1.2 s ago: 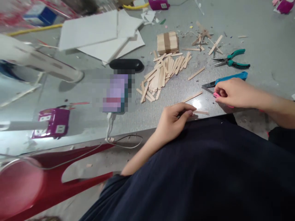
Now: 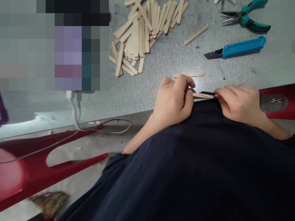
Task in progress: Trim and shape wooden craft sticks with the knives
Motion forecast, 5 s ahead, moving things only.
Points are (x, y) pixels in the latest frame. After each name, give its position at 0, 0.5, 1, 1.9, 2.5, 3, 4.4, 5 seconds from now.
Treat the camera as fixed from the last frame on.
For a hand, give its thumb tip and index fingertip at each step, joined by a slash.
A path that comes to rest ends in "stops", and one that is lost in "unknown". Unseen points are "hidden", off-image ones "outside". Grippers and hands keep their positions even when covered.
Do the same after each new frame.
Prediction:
wooden craft stick: (196, 95) (196, 96) (196, 96) (194, 95) (193, 95) (194, 96) (193, 88) (193, 87)
pink utility knife: (221, 96) (216, 97) (215, 97) (215, 96) (216, 97) (217, 98) (220, 100) (210, 95)
left hand: (191, 95)/(193, 89) (192, 97)/(194, 97) (192, 96)/(194, 97) (187, 96)/(194, 95) (187, 93)/(184, 89) (188, 93)/(185, 90) (190, 89)/(192, 90) (186, 92)/(193, 88)
right hand: (217, 92)/(215, 100) (208, 93)/(216, 103) (208, 92)/(215, 102) (209, 93)/(215, 101) (207, 94)/(216, 102) (211, 94)/(217, 103) (212, 96)/(214, 99) (201, 88)/(200, 88)

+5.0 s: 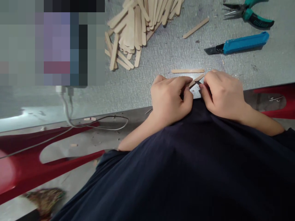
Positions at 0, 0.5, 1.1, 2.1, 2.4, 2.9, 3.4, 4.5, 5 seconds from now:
wooden craft stick: (192, 83) (193, 82) (192, 82) (193, 82) (192, 82) (192, 83) (186, 83) stops
pink utility knife: (210, 92) (208, 92) (207, 93) (207, 93) (208, 93) (208, 93) (213, 90) (210, 76) (210, 77)
right hand: (201, 85)/(200, 85) (198, 86)/(197, 88) (195, 85)/(196, 90) (196, 87)/(195, 89) (196, 87)/(195, 89) (197, 87)/(195, 89) (198, 80)/(208, 87) (192, 80)/(210, 84) (197, 72)/(202, 78)

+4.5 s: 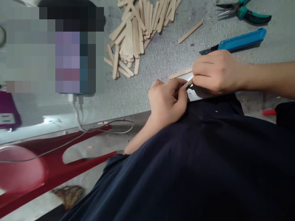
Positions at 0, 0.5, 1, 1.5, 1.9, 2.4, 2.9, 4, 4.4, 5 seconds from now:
wooden craft stick: (186, 85) (186, 85) (186, 83) (183, 72) outside (183, 27) (179, 34) (185, 38) (185, 31) (188, 30)
pink utility knife: (207, 77) (206, 79) (206, 78) (203, 71) hidden (213, 23) (207, 27) (207, 45) (206, 45) (209, 41)
left hand: (180, 89)/(188, 86) (180, 89)/(187, 86) (182, 86)/(186, 84) (183, 81)/(184, 68) (196, 37)/outside (189, 34)/(191, 28) (188, 38)/(182, 36) (186, 46)/(189, 36) (185, 48)/(189, 34) (199, 51)/(192, 31)
right hand: (190, 82)/(207, 85) (192, 74)/(199, 80) (190, 79)/(193, 82) (187, 69)/(187, 75) (189, 1)/(176, 29) (198, 32)/(195, 45) (195, 34)/(193, 49) (194, 41)/(198, 53) (195, 41)/(192, 52) (198, 35)/(194, 43)

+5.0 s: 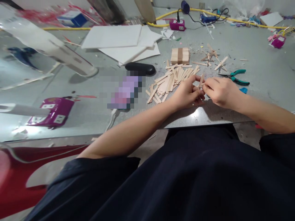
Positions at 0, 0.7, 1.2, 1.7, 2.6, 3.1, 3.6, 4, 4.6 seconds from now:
wooden craft stick: (201, 83) (202, 82) (192, 74) (199, 109) (194, 115) stops
pink utility knife: (212, 91) (217, 85) (213, 84) (215, 86) stops
blue utility knife: (235, 92) (235, 92) (235, 92) (228, 99) (213, 114) stops
left hand: (206, 94)/(203, 84) (202, 90)/(204, 80) (193, 79)/(195, 76) (196, 109)/(203, 109) (191, 115)/(194, 109) (190, 117)/(195, 114) stops
right hand: (206, 87)/(203, 89) (210, 79)/(204, 83) (206, 82)/(202, 86) unknown

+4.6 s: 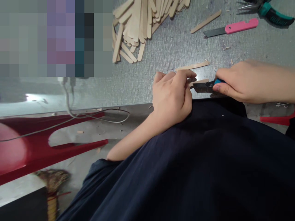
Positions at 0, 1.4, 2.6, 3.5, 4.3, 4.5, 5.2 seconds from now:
wooden craft stick: (193, 83) (194, 87) (194, 87) (195, 86) (195, 86) (197, 79) outside
blue utility knife: (222, 83) (231, 77) (229, 80) (233, 80) (225, 107) (229, 107) hidden
left hand: (187, 85)/(194, 78) (192, 87)/(190, 89) (194, 87)/(190, 90) (196, 90)/(190, 92) (189, 88)/(193, 87) (195, 83)/(193, 86) outside/(197, 6)
right hand: (209, 88)/(219, 88) (195, 81)/(232, 84) (207, 82)/(230, 89) (201, 89)/(234, 86) (212, 101)/(226, 114) (217, 108)/(218, 112) outside

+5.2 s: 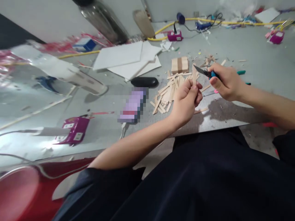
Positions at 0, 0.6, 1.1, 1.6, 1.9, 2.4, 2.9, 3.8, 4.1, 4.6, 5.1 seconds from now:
wooden craft stick: (194, 79) (195, 84) (196, 87) (195, 87) (195, 87) (196, 88) (195, 87) (195, 84) (197, 81) (198, 80) (196, 78)
blue utility knife: (215, 76) (214, 90) (213, 92) (214, 92) (214, 92) (214, 92) (212, 94) (213, 92) (213, 90) (214, 89) (219, 93)
left hand: (202, 81)/(197, 90) (209, 88)/(193, 97) (210, 90)/(195, 98) unknown
right hand: (202, 80)/(204, 82) (203, 91)/(206, 92) (205, 95)/(208, 94) (205, 94)/(209, 92) (205, 94)/(209, 92) (205, 95)/(208, 93) (204, 96)/(208, 95) (204, 94)/(209, 93) (204, 91)/(208, 91) (204, 90)/(209, 90) (208, 78)/(210, 95)

